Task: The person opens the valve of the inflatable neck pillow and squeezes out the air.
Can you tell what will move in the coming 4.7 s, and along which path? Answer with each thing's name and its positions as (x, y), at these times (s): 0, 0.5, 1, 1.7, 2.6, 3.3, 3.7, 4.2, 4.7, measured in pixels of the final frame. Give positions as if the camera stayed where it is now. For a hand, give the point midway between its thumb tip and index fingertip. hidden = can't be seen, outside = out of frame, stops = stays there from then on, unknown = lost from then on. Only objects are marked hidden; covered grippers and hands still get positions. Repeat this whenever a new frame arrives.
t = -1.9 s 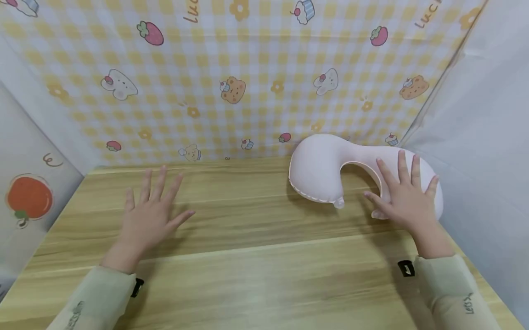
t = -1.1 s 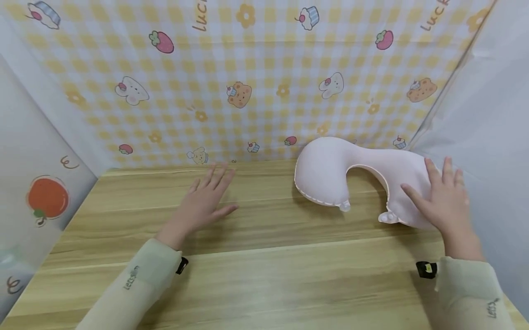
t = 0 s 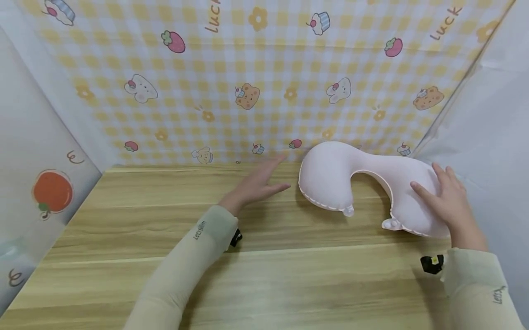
pale pink inflatable neck pillow: (374, 165) (374, 165) (373, 165) (373, 165) (361, 166) (352, 166) (344, 168) (337, 169) (330, 171)
left hand: (286, 170) (306, 169) (310, 172) (312, 179) (298, 184) (289, 185) (281, 188) (273, 195) (265, 203)
right hand: (426, 173) (427, 174) (426, 176) (425, 178) (409, 178) (398, 181) (391, 185) (387, 190) (382, 193)

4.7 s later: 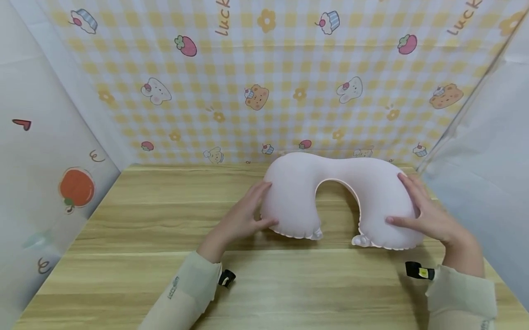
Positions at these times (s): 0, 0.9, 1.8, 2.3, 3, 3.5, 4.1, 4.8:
pale pink inflatable neck pillow: (339, 171) (324, 176) (307, 181) (297, 182) (288, 186) (282, 190) stops
left hand: (272, 202) (254, 214) (233, 223) (223, 228) (211, 235) (203, 242) (198, 232) (198, 188)
right hand: (394, 194) (385, 202) (369, 208) (358, 211) (352, 221) (346, 228) (348, 220) (336, 174)

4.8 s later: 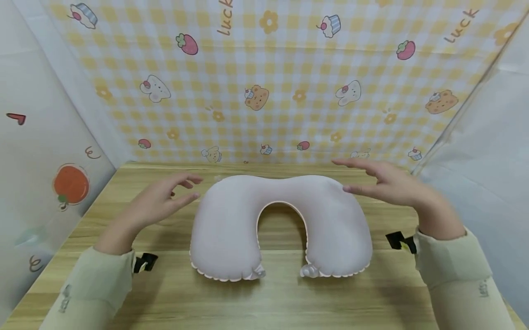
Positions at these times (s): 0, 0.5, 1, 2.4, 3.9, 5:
left hand: (197, 188) (212, 172) (218, 176) (214, 184) stops
right hand: (336, 176) (295, 156) (258, 158) (215, 183) (220, 189) (219, 189)

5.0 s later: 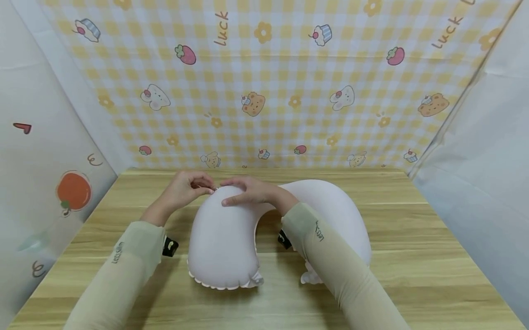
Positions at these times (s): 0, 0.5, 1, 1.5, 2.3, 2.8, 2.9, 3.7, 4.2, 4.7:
left hand: (210, 190) (209, 190) (208, 191) (212, 189) (215, 193) (216, 199) (217, 199) (217, 202) (213, 199) (215, 216)
right hand: (217, 193) (218, 192) (218, 192) (218, 194) (219, 198) (219, 202) (219, 201) (220, 205) (226, 200) (237, 204)

